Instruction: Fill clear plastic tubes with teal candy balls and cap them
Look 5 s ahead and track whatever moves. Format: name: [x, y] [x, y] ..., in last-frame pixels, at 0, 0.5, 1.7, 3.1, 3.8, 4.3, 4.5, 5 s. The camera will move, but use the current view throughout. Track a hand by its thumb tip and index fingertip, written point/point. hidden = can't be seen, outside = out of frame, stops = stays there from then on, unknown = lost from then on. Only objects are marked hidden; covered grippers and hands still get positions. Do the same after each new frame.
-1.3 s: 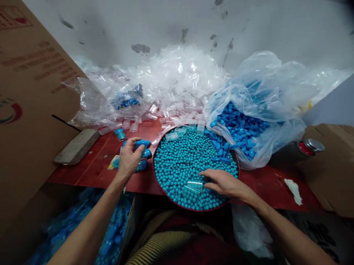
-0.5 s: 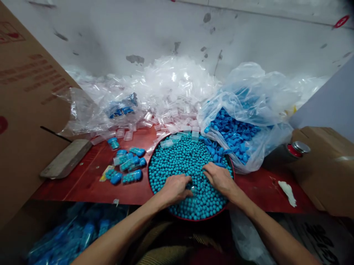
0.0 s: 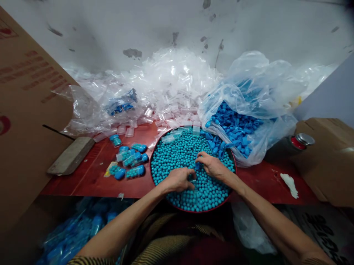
clear tube filled with teal candy balls: [191, 177] [185, 167] [186, 164] [184, 168] [187, 171] [177, 159] [138, 157] [124, 161]
blue plastic cap: [199, 165] [198, 161] [188, 160] [183, 159] [185, 163] [177, 154] [141, 153] [124, 155]
clear tube filled with teal candy balls: [189, 197] [189, 197] [189, 197] [189, 197] [189, 197] [189, 197] [189, 197] [194, 192]
left hand: [193, 189]/[195, 181] [187, 162]/[184, 162] [190, 166]/[188, 155] [188, 162]/[188, 155] [190, 164]/[190, 161] [177, 158]/[178, 153] [146, 155]/[143, 146] [193, 198]/[196, 189]
right hand: [204, 163]/[196, 163] [198, 162]/[196, 158] [194, 160]/[190, 159] [182, 178]/[183, 154] [185, 183]/[184, 157] [184, 179]/[183, 153] [196, 194]/[190, 173] [198, 196]/[192, 188]

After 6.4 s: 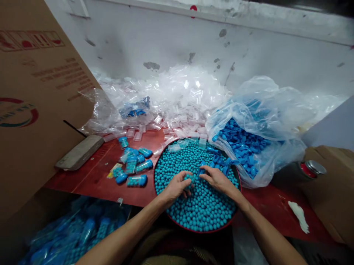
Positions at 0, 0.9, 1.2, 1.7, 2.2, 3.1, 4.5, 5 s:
clear tube filled with teal candy balls: [190, 182] [191, 181] [191, 184] [194, 183] [196, 184] [153, 169] hidden hidden
blue plastic cap: [202, 173] [193, 175] [192, 178] [194, 177] [195, 174] [157, 162] hidden hidden
left hand: [194, 180]/[193, 175] [196, 180]/[194, 170] [197, 180]/[196, 174] [198, 180]/[197, 171] [201, 179]/[200, 169] [160, 165]/[161, 158] [181, 148]/[179, 139] [179, 168]/[176, 157]
right hand: [203, 173]/[200, 168] [200, 180]/[194, 172] [200, 183]/[192, 176] [205, 171]/[201, 164] [190, 195]/[195, 166] [196, 185]/[197, 165] [202, 148]/[200, 141] [210, 225]/[198, 195]

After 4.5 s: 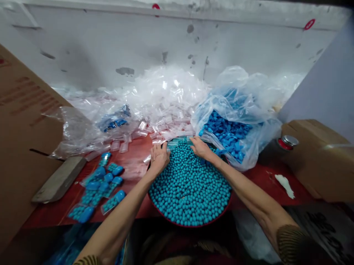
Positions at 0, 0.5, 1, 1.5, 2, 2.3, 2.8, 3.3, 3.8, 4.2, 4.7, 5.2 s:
bunch of clear plastic tubes: hidden [176, 162] [182, 158] [185, 163] [188, 168] [173, 179] [190, 188] [192, 187] [195, 191] [195, 185] [192, 185] [187, 180]
clear plastic tube: hidden [192, 172] hidden hidden hidden [199, 178] [190, 184] hidden hidden hidden hidden hidden
clear plastic tube: hidden [198, 154] [198, 154] [198, 154] [198, 154] [198, 154] [198, 154] [198, 154] [195, 158] [197, 174] [192, 183] hidden
left hand: [170, 152]/[167, 143] [171, 171]/[166, 161] [179, 160]/[180, 153] [177, 162]/[180, 153] [178, 166]/[185, 159] [174, 180]/[174, 177] [181, 190]/[186, 175] [193, 196]/[187, 175] [200, 202]/[192, 177] [193, 192]/[191, 184] [190, 189]/[190, 173] [192, 184]/[190, 178]
right hand: [191, 147]/[188, 140] [208, 219]/[192, 194] [190, 189]/[186, 182] [194, 148]/[193, 145] [186, 175]/[185, 170] [197, 185]/[197, 184] [192, 183]/[188, 183] [192, 176]/[187, 175] [197, 160]/[195, 152] [201, 174]/[197, 169] [196, 180]/[191, 175] [192, 186]/[185, 176]

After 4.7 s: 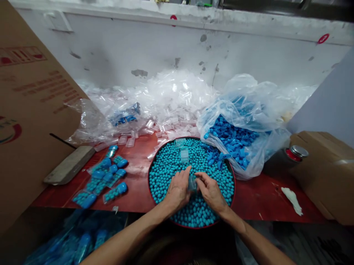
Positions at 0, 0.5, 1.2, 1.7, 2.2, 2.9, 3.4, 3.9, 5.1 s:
bunch of clear plastic tubes: [192, 183] [188, 177] [190, 181] [188, 181] [191, 184] [193, 185] [186, 180] [187, 177] [189, 178]
clear plastic tube: [184, 155] [184, 155] [184, 155] [184, 155] [184, 155] [184, 155] [184, 155] [181, 157] [186, 166]
left hand: [191, 188]/[192, 171] [193, 182]/[191, 176] [194, 189]/[196, 176] [191, 189]/[192, 178] [189, 194]/[190, 171] [192, 195]/[193, 182] [189, 187]/[187, 177] [190, 185]/[188, 172] [188, 191]/[192, 175]
right hand: [198, 178]/[193, 173] [193, 183]/[187, 173] [195, 179]/[187, 177] [200, 171]/[194, 162] [194, 182]/[187, 178] [198, 187]/[194, 183] [183, 150]/[185, 143] [180, 158]/[181, 150] [190, 169]/[187, 166]

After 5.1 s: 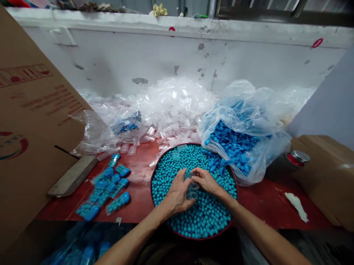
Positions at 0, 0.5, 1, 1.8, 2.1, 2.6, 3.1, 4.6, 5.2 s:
bunch of clear plastic tubes: [192, 188] [194, 195] [195, 190] [196, 193] [196, 190] [195, 181] [189, 185] [173, 171] [172, 178]
left hand: [191, 201]/[195, 184] [188, 203]/[197, 186] [194, 203]/[195, 175] [195, 205]/[196, 175] [195, 198]/[196, 174] [200, 191]/[195, 170] [193, 195]/[190, 173] [178, 178]/[172, 159] [172, 183]/[171, 168]
right hand: [192, 178]/[190, 175] [195, 179]/[189, 176] [200, 187]/[194, 181] [199, 192]/[197, 190] [200, 191]/[198, 190] [203, 169]/[197, 166] [197, 195]/[194, 190] [171, 225]/[164, 220] [187, 179]/[185, 175]

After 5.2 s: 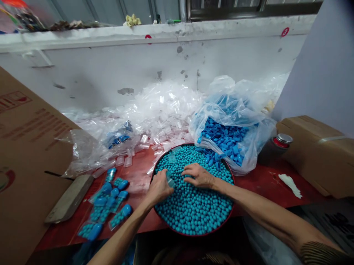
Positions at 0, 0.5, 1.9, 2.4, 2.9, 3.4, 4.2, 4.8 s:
bunch of clear plastic tubes: [170, 182] [175, 186] hidden [185, 176] [186, 181] [190, 179] [185, 190] [186, 190]
left hand: [170, 187]/[167, 172] [175, 193]/[172, 180] unknown
right hand: [184, 179]/[182, 176] [189, 147]/[188, 152] [187, 155]/[182, 158] [182, 172]/[179, 163] [202, 163]/[197, 161] [211, 173]/[209, 171] [210, 182]/[210, 183] [196, 180]/[188, 177]

